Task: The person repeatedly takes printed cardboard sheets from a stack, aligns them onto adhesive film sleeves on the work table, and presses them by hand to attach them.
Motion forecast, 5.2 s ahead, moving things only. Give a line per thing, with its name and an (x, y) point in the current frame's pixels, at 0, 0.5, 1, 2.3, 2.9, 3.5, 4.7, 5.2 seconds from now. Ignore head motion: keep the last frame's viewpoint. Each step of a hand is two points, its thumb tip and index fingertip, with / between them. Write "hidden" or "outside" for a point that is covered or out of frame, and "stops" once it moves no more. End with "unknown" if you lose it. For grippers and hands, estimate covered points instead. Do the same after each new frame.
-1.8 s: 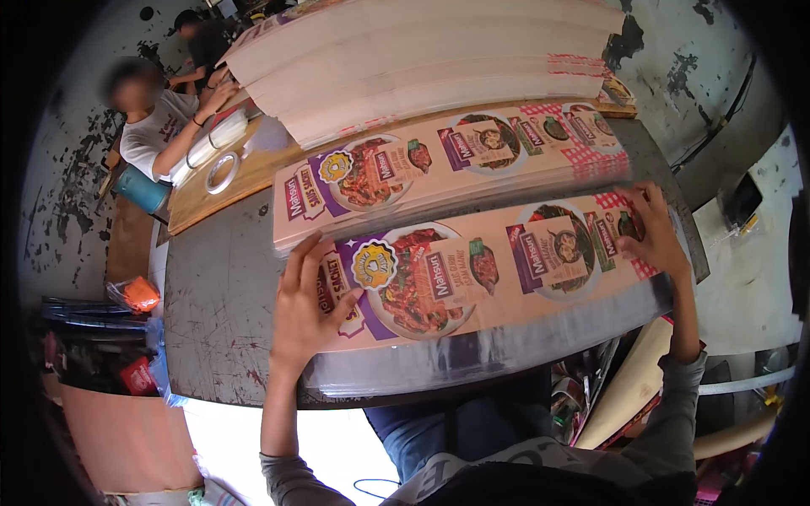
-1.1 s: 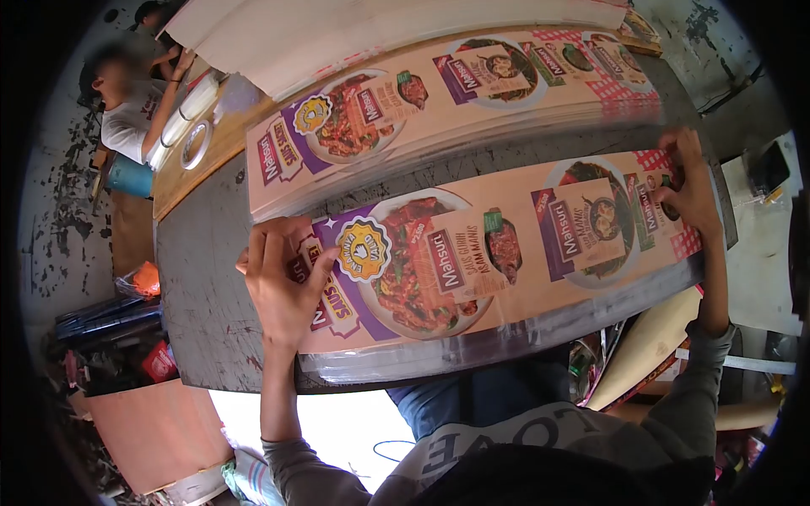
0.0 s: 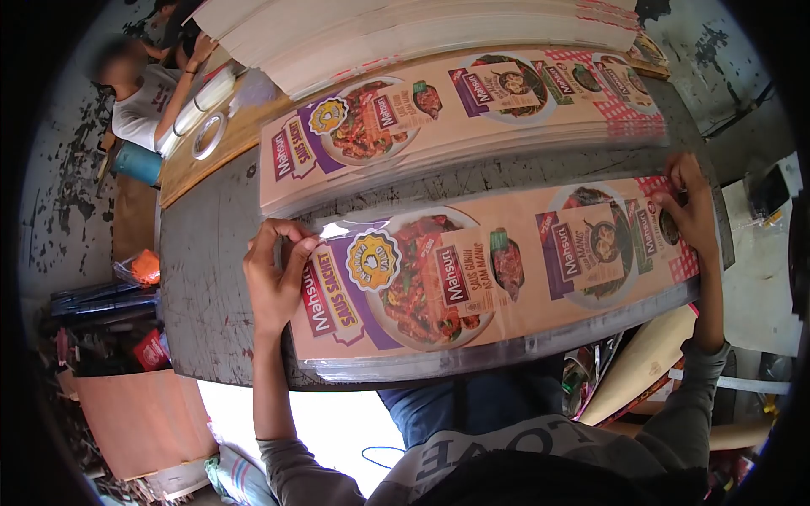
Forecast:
left hand: (306, 239)/(296, 241) (305, 234)/(292, 240) (312, 240)/(293, 239) (406, 242)/(393, 216) (386, 232)/(366, 221) (389, 238)/(373, 229) (378, 251)/(357, 245) (380, 254)/(349, 252)
right hand: (655, 193)/(681, 185) (654, 193)/(683, 186) (657, 182)/(673, 178) (475, 227)/(486, 204) (474, 240)/(487, 205) (486, 232)/(503, 206) (527, 238)/(552, 225) (526, 242)/(551, 226)

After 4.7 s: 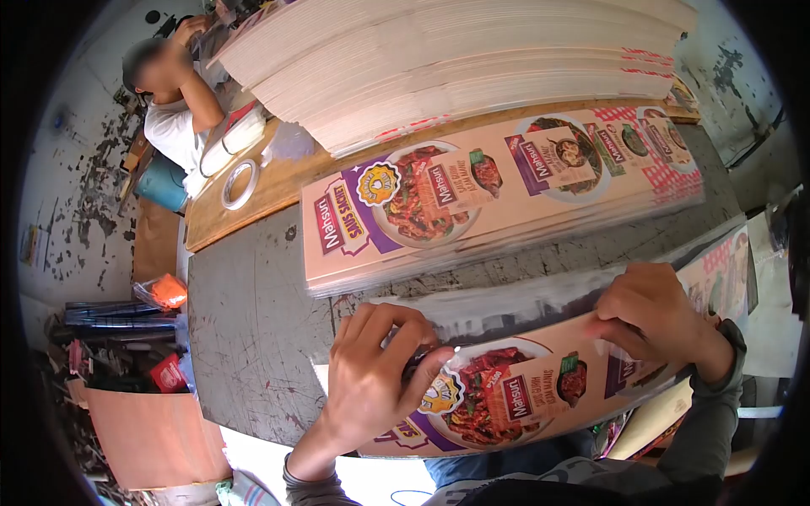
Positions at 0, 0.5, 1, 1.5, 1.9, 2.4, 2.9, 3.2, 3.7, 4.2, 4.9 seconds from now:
printed Mahsuri cardboard sheet: (580, 374) (575, 372) (581, 367) (577, 369) (582, 365) (582, 365) (577, 363) (574, 367) (564, 376) (558, 376) (566, 367)
clear plastic sleeve: (580, 374) (575, 372) (581, 367) (577, 369) (582, 365) (582, 365) (576, 365) (573, 371) (563, 379) (558, 380) (565, 370)
left hand: (446, 349)/(425, 343) (446, 350)/(414, 347) (443, 357)/(417, 341) (425, 344)/(422, 334) (435, 338)/(428, 335) (451, 351)/(470, 324) (435, 328)/(450, 314) (382, 340)/(380, 311) (394, 343)/(375, 327) (383, 331)/(368, 332) (386, 330)/(368, 327)
right hand: (588, 335)/(611, 323) (584, 335)/(609, 321) (582, 326)/(604, 309) (563, 338)/(577, 288) (566, 348)/(577, 295) (564, 346)/(561, 295) (555, 344)/(553, 305) (558, 339)/(552, 305) (534, 334)/(554, 307) (531, 320)/(555, 312) (528, 312)/(541, 303)

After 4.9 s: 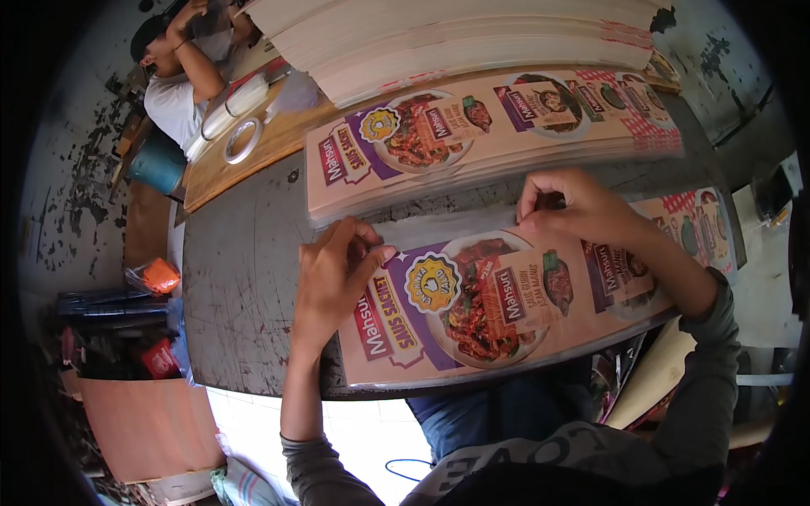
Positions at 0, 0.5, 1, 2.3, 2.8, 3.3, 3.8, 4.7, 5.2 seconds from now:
printed Mahsuri cardboard sheet: (564, 281) (565, 276) (584, 290) hidden (482, 226) (449, 182) (339, 241) (479, 17) (508, 33)
clear plastic sleeve: (564, 283) (565, 278) (584, 293) hidden (480, 235) (444, 204) (342, 313) (191, 465) hidden
left hand: (387, 251)/(369, 248) (342, 250)/(322, 239) (317, 280)/(315, 266) (485, 367)/(471, 286) (243, 353)/(250, 314) (242, 344)/(247, 313) (553, 322)/(543, 264) (214, 476)/(199, 464) (183, 408)/(190, 406)

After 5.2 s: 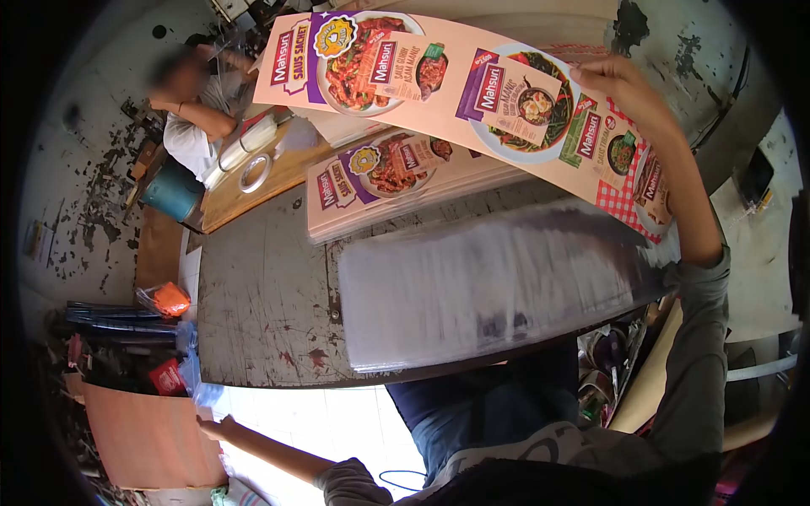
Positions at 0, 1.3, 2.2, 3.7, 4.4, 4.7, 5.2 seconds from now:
printed Mahsuri cardboard sheet: (449, 78) (298, 142) (291, 195) (162, 153) (456, 195) (536, 193) (542, 189)
left hand: (189, 404)/(196, 405) (401, 266)/(398, 239) (398, 280)/(402, 278) (392, 275)/(391, 274) (380, 253)/(358, 261) (390, 256)/(364, 258) (347, 269)/(330, 265)
right hand: (568, 65)/(569, 86) (404, 97)/(427, 95) (400, 138)/(417, 137) (270, 98)/(286, 95) (541, 155)/(553, 158) (608, 156)/(619, 157) (612, 155)/(624, 159)

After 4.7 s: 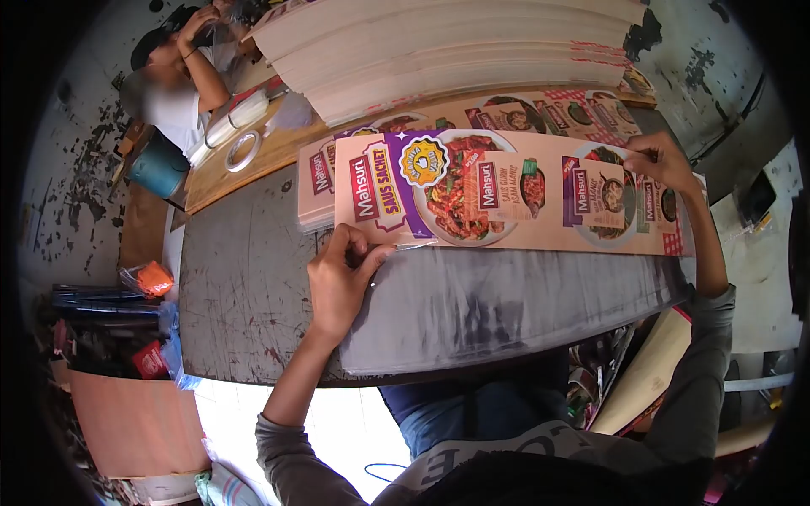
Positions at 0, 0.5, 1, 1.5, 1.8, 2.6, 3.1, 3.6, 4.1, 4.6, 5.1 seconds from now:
printed Mahsuri cardboard sheet: (544, 192) (550, 189) (549, 182) (520, 155) (517, 149) (511, 161) (523, 152) (500, 150) (512, 155) (515, 158) (514, 165)
clear plastic sleeve: (519, 291) (514, 292) (518, 290) (503, 268) (497, 249) (503, 257) (507, 261) (501, 258) stops
left hand: (388, 251)/(359, 251) (340, 263)/(322, 257) (349, 271)/(325, 259) (299, 217)/(316, 230) (285, 214)/(303, 230) (306, 218)/(309, 234) (309, 214)/(315, 225) (309, 214)/(314, 225) (299, 208)/(313, 230) (301, 205)/(318, 221) (300, 207)/(316, 222)
right hand: (624, 164)/(634, 165) (627, 162)/(637, 167) (634, 161)/(640, 169) (610, 139)/(621, 143) (606, 138)/(629, 144) (603, 145)/(619, 152) (613, 140)/(630, 146) (592, 127)/(600, 129) (598, 144)/(611, 147) (599, 146)/(614, 149) (600, 147)/(621, 149)

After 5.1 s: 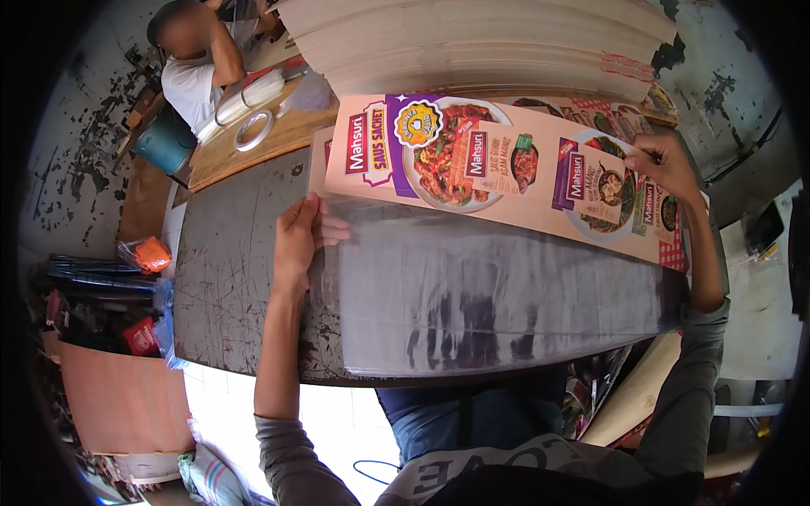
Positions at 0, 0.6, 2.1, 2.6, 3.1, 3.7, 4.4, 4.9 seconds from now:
printed Mahsuri cardboard sheet: (537, 170) (538, 168) (540, 172) (526, 223) (525, 275) (532, 269) (534, 282) (537, 283)
clear plastic sleeve: (513, 259) (512, 259) (516, 268) (518, 271) (523, 309) (534, 303) (537, 299) (539, 296)
left hand: (311, 192)/(327, 210) (310, 191)/(326, 209) (297, 187)/(320, 204) (296, 192)/(319, 201) (333, 240)/(319, 220) (394, 304)/(371, 234) (392, 274)/(372, 235) (378, 261)/(361, 239)
right hand: (625, 161)/(645, 165) (626, 160)/(644, 166) (624, 163)/(641, 169) (616, 193)/(639, 191) (635, 252)/(632, 197) (661, 265)/(672, 198) (661, 225)/(679, 209) (662, 222)/(682, 212)

